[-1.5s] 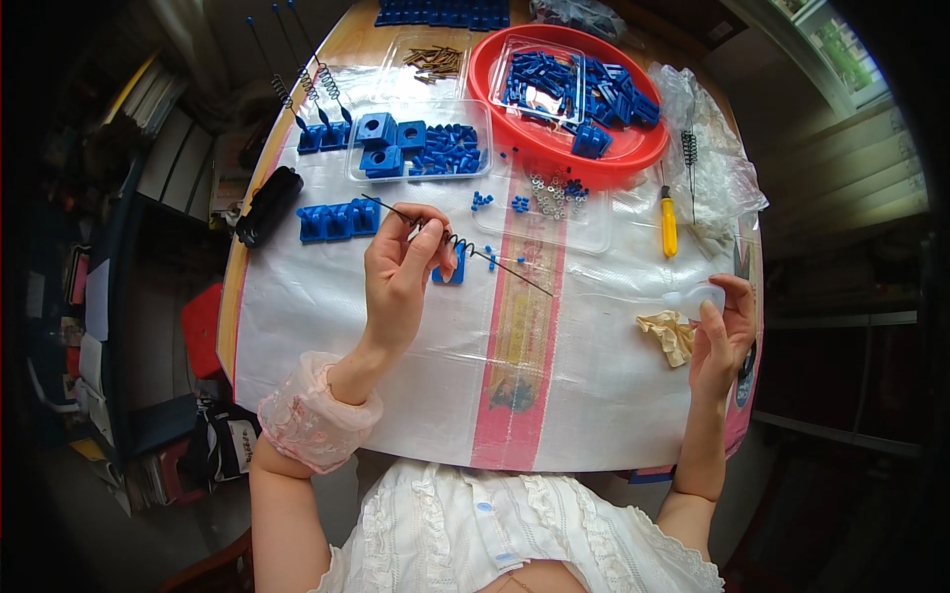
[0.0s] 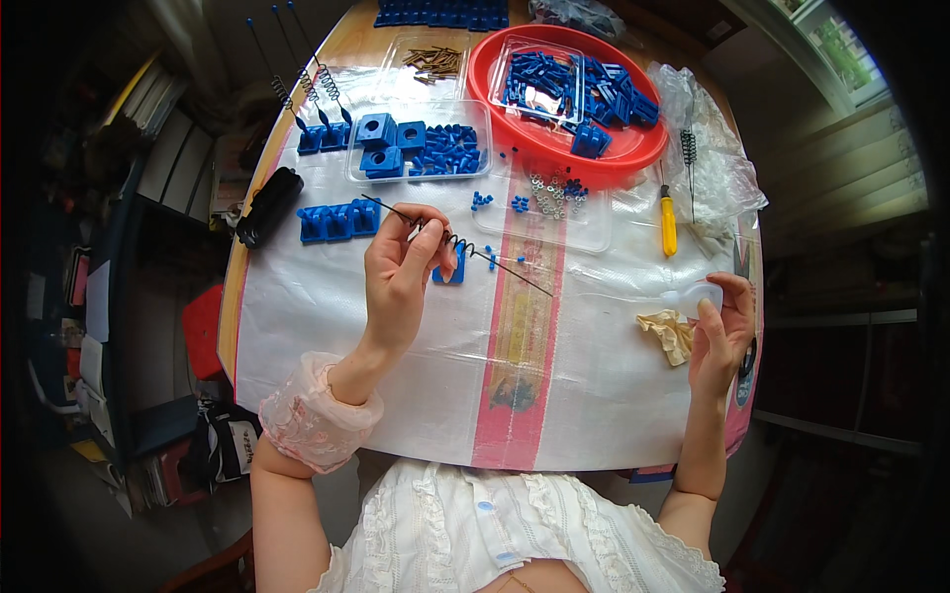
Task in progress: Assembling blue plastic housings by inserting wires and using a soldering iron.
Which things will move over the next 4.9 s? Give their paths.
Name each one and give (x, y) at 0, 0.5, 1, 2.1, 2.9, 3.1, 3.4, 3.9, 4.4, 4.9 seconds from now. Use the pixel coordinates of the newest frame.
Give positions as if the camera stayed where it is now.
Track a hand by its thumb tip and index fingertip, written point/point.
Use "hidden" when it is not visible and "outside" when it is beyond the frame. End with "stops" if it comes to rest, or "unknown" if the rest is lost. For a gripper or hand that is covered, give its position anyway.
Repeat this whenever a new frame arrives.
black coiled antenna wire: hidden hidden (440, 236) (492, 255) (546, 202) (538, 201) (533, 201) (548, 208) (587, 225) (624, 223)
small translucent glue bottle: (698, 299) (698, 299) (698, 300) (691, 271) (653, 240) (639, 240) stops
right hand: (703, 303)/(711, 275) (704, 304)/(712, 275) (703, 303)/(712, 275) (680, 284)/(697, 253) (640, 245)/(652, 228) (629, 248)/(643, 229) (626, 245)/(637, 226) (655, 284)/(661, 272) (559, 265)/(562, 251) (583, 248)/(585, 241)

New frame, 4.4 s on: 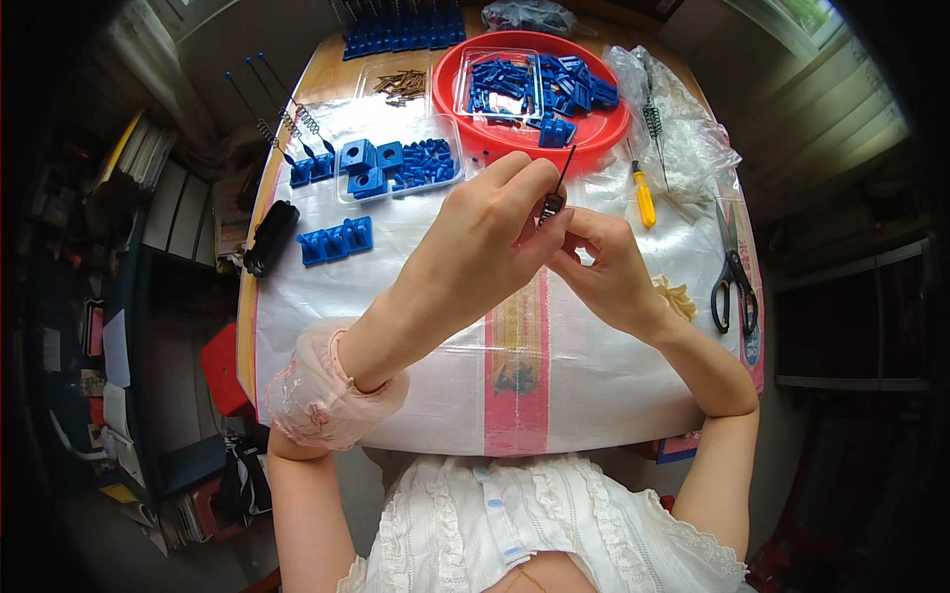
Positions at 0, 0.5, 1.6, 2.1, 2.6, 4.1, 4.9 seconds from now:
black coiled antenna wire: (551, 206) (587, 199) (655, 192) (651, 226) (632, 232) hidden (631, 239)
tiny blue tip cap: (504, 251) (504, 251) hidden (534, 277) stops
left hand: (559, 214)/(550, 201) (499, 244)/(493, 227) (536, 283)/(537, 278) (521, 268)/(536, 273) (523, 270)/(535, 282) stops
right hand: (535, 248)/(535, 235) (552, 228)/(553, 222) (597, 222)/(598, 218) (580, 248)/(585, 243) (565, 256)/(571, 249) unknown

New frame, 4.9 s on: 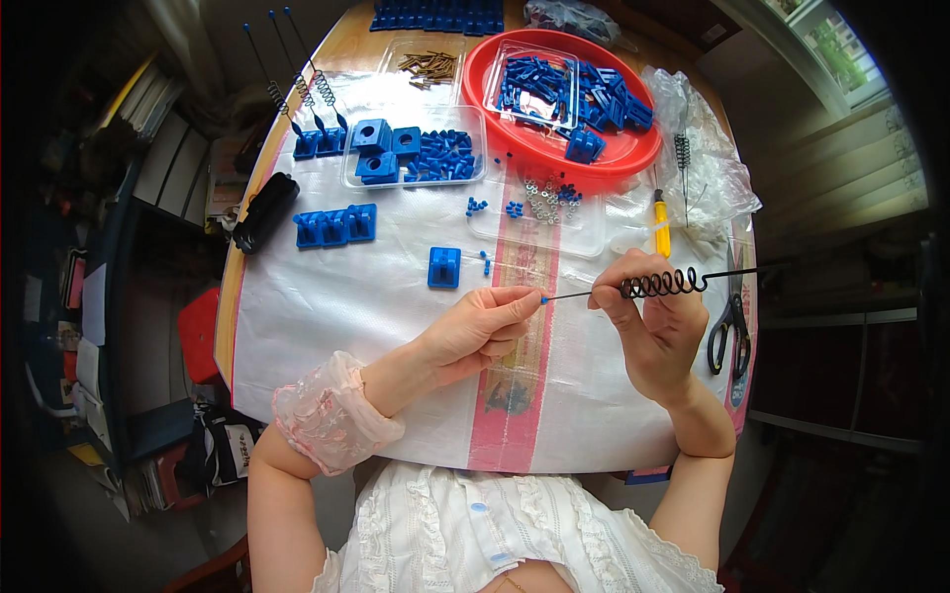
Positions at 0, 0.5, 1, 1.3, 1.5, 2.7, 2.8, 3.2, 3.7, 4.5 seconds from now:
black coiled antenna wire: (661, 283) (657, 284) (655, 282) (644, 287) (659, 283) (644, 285) (638, 288) (625, 276) (564, 257) (569, 256)
left hand: (536, 290)/(539, 306) (534, 291)/(542, 306) (534, 293)/(544, 306) (534, 294)/(546, 306) (536, 292)/(545, 305) (537, 293)/(543, 307) (538, 293)/(544, 306) (535, 296)/(555, 300) (532, 287)/(548, 238) (563, 267)/(585, 254)
right hand: (585, 297)/(598, 288) (582, 296)/(594, 291) (582, 294)/(592, 289) (576, 299)/(587, 290) (584, 298)/(596, 290) (576, 298)/(585, 289) (573, 298)/(584, 293) (575, 291)/(582, 291) (550, 273)/(552, 266) (641, 278)/(646, 264)

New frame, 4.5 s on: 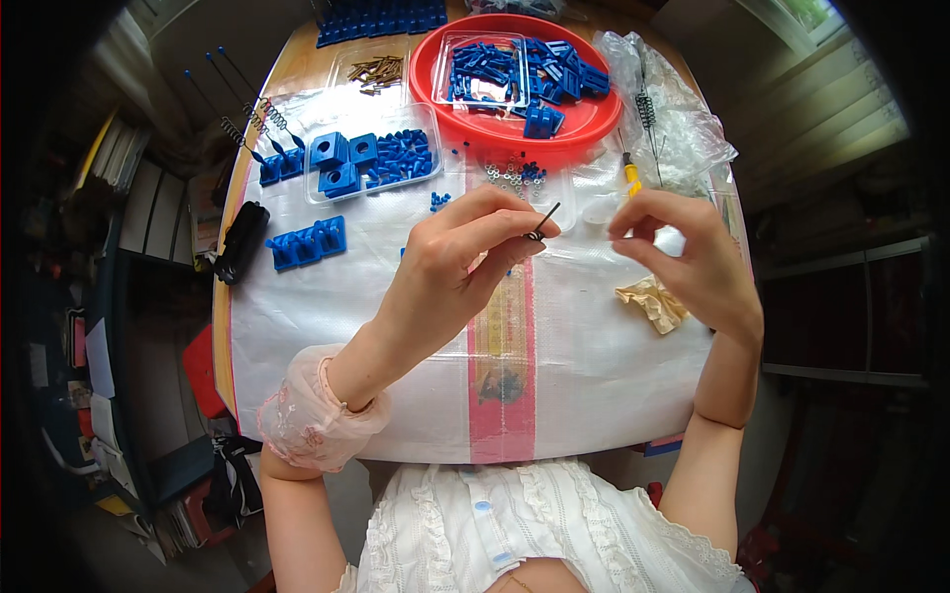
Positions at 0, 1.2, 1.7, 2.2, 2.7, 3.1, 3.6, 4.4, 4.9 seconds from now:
crumpled beige tissue: (653, 302) (682, 243) (533, 264) (547, 275) (544, 281) (543, 279) (552, 268) (554, 268) (573, 274)
right hand: (617, 246)/(619, 231) (686, 251)/(686, 242) (540, 265)/(538, 260) (528, 272)/(529, 267) (527, 283)/(530, 277) (525, 278)/(528, 275) (532, 269)/(532, 262) (538, 271)/(540, 266) (568, 268)/(575, 269)

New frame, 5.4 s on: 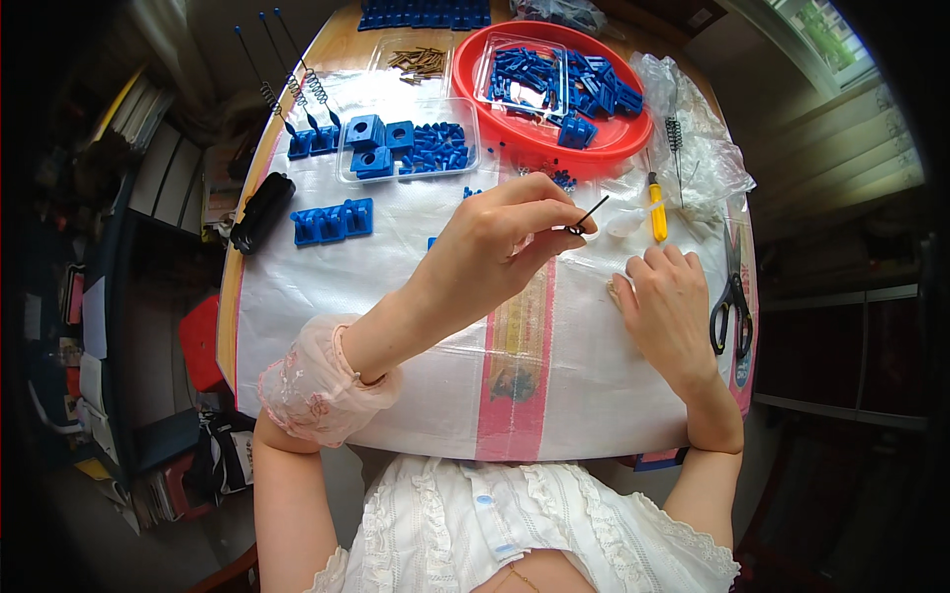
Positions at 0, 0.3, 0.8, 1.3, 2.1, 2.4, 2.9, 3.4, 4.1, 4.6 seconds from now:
crumpled beige tissue: (615, 289) (654, 341) stops
left hand: (570, 241)/(588, 227) (568, 236)/(589, 220) (567, 239)/(586, 222) (568, 235)/(589, 220) (466, 179)/(471, 174) (450, 171)/(455, 162) (391, 138)/(394, 126) (417, 154)/(425, 146) (423, 164)/(428, 154) (417, 166)/(422, 157)
right hand: (616, 278)/(631, 285) (533, 326)/(563, 343) (568, 271)/(573, 277) (567, 252)/(560, 220) (555, 248)/(553, 242) (556, 250)/(557, 244) (557, 256)/(558, 250) unknown

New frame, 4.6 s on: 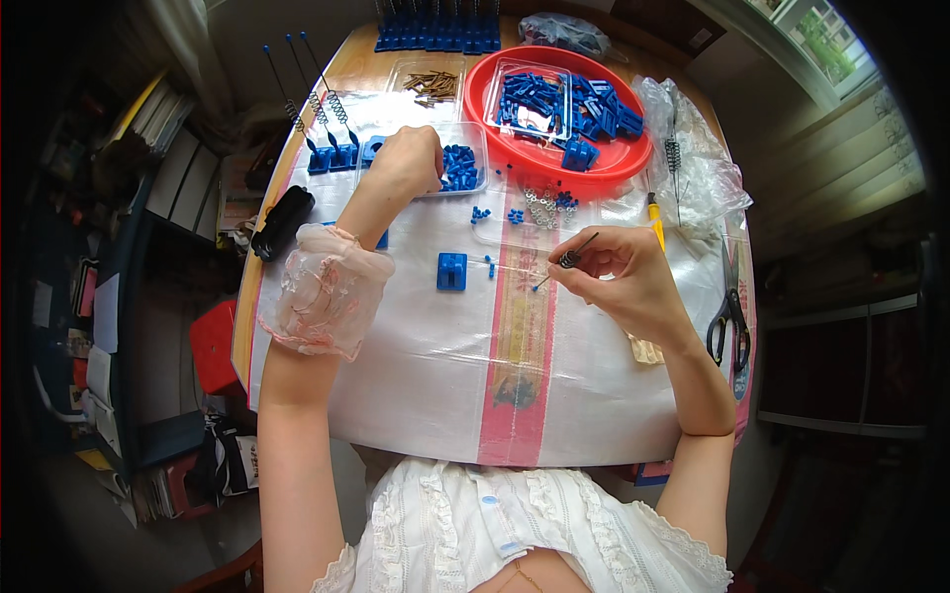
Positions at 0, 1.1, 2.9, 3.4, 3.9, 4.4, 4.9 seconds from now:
left hand: (426, 186)/(432, 177) (493, 254)/(500, 247) (430, 182)/(434, 176) (426, 180)/(431, 177) (511, 178)/(525, 163) (571, 219)/(576, 170) (564, 216)/(569, 173)

